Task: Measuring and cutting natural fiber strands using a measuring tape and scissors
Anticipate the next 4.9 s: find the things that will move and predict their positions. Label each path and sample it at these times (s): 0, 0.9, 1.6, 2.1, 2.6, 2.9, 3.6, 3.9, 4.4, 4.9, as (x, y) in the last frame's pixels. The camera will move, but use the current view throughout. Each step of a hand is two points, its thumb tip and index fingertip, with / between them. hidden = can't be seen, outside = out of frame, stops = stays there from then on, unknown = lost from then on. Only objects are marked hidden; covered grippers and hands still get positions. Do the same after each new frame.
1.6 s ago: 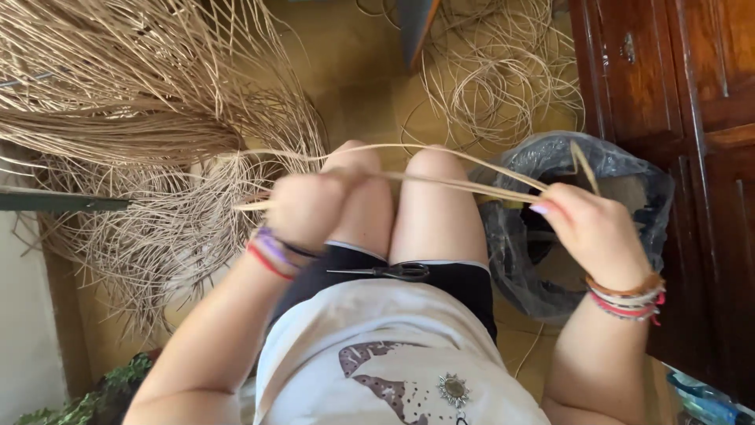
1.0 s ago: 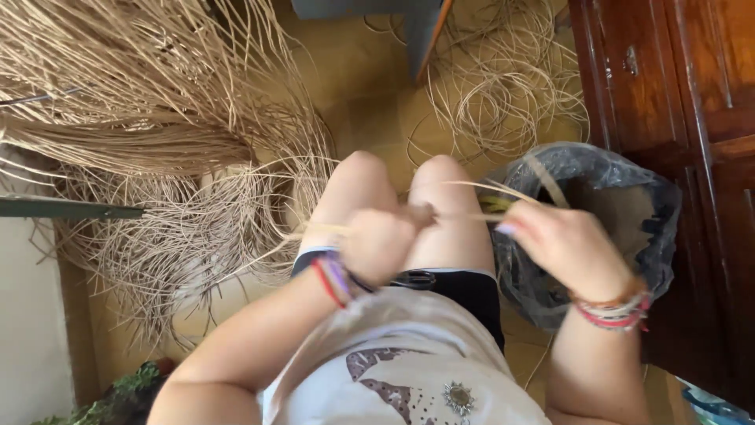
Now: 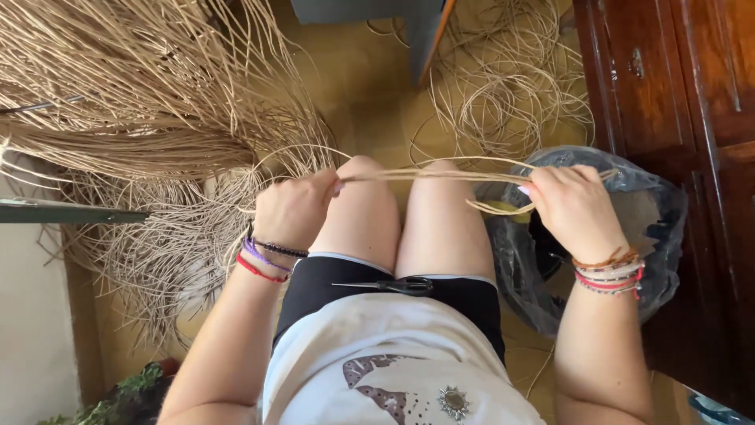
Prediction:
bunch of long tan fiber strands: (431, 176) (362, 139) (412, 178) (356, 178) (407, 191) (418, 182) (420, 209) (453, 206) (453, 228) (428, 208)
left hand: (339, 185)/(324, 195) (353, 157)/(350, 155) (405, 187)/(399, 187) (352, 181)/(345, 184) (344, 185)/(347, 194) (332, 199)/(322, 183) (366, 227)/(376, 161) (405, 211)/(400, 201) (462, 237)/(461, 181) (409, 208)/(410, 164)
right hand: (523, 191)/(534, 189) (465, 218)/(465, 170) (410, 207)/(402, 197) (494, 216)/(498, 176) (480, 210)/(473, 204) (522, 201)/(524, 202) (495, 213)/(503, 216) (500, 214)/(494, 210) (458, 225)/(461, 220) (493, 224)/(499, 226)

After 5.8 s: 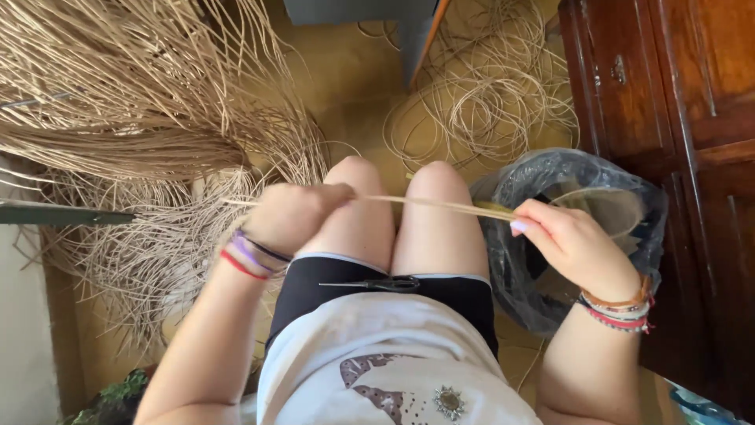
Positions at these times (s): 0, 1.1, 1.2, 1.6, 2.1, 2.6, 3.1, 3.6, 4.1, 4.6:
bunch of long tan fiber strands: (427, 203) (434, 229) (430, 227) (428, 214) (370, 231) (347, 236) (385, 259) (417, 270) (379, 210) (364, 204)
black-handled scissors: (379, 284) (379, 284) (379, 284) (379, 284) (379, 284) (385, 266) (415, 264) (432, 256) (392, 271) (387, 281)
left hand: (343, 200)/(354, 190) (400, 239)/(399, 235) (384, 236)/(384, 230) (418, 227)/(414, 215) (357, 241)/(363, 245) (335, 248)/(341, 250) (374, 266)/(378, 276) (410, 280)/(414, 294) (371, 223)/(381, 234) (359, 218)/(371, 229)
right hand: (517, 225)/(515, 226) (475, 230)/(466, 226) (480, 229)/(471, 227) (445, 206)/(443, 191) (406, 292)/(391, 269) (410, 273)/(394, 248) (421, 298)/(408, 269) (440, 279)/(437, 276) (421, 273)/(412, 256) (434, 237)/(426, 228)

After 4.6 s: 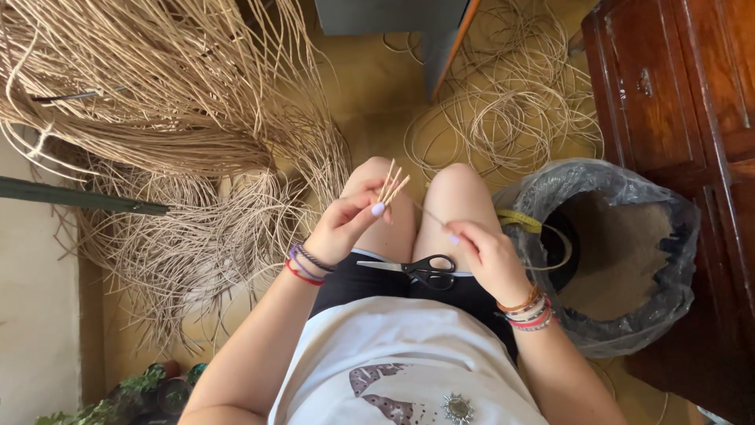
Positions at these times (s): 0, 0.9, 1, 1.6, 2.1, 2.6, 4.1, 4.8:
bunch of long tan fiber strands: (387, 196) (403, 246) (403, 211) (412, 217) (421, 245) (463, 203) (458, 182) (492, 172)
left hand: (381, 209)/(392, 221) (386, 251)/(394, 240) (343, 214)/(357, 210) (355, 209)/(361, 195) (399, 254)/(399, 236) (433, 294)/(427, 277) (375, 180)/(365, 167) (431, 259)/(434, 234)
right hand: (453, 236)/(445, 227) (420, 259)/(419, 246) (472, 242)/(470, 246) (494, 255)/(486, 278) (453, 243)/(444, 262) (426, 239)/(437, 228) (543, 222)/(514, 237) (436, 197)/(435, 200)

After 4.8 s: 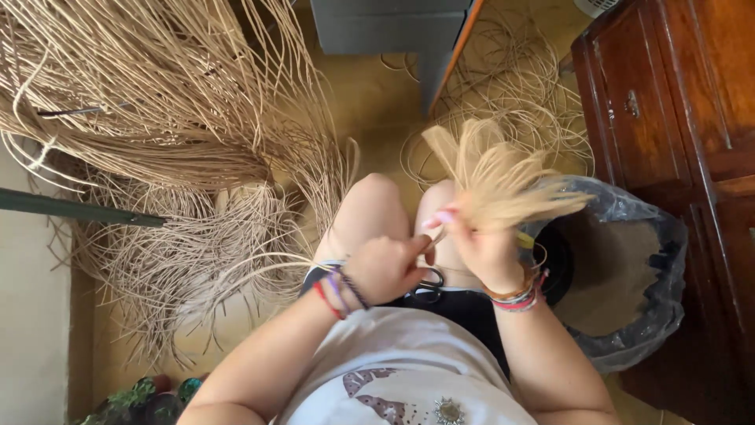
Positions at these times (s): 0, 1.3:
bunch of long tan fiber strands: (486, 189) (449, 221)
left hand: (426, 274)/(430, 249) (391, 262)/(398, 245)
right hand: (432, 214)/(431, 216) (439, 243)/(452, 190)

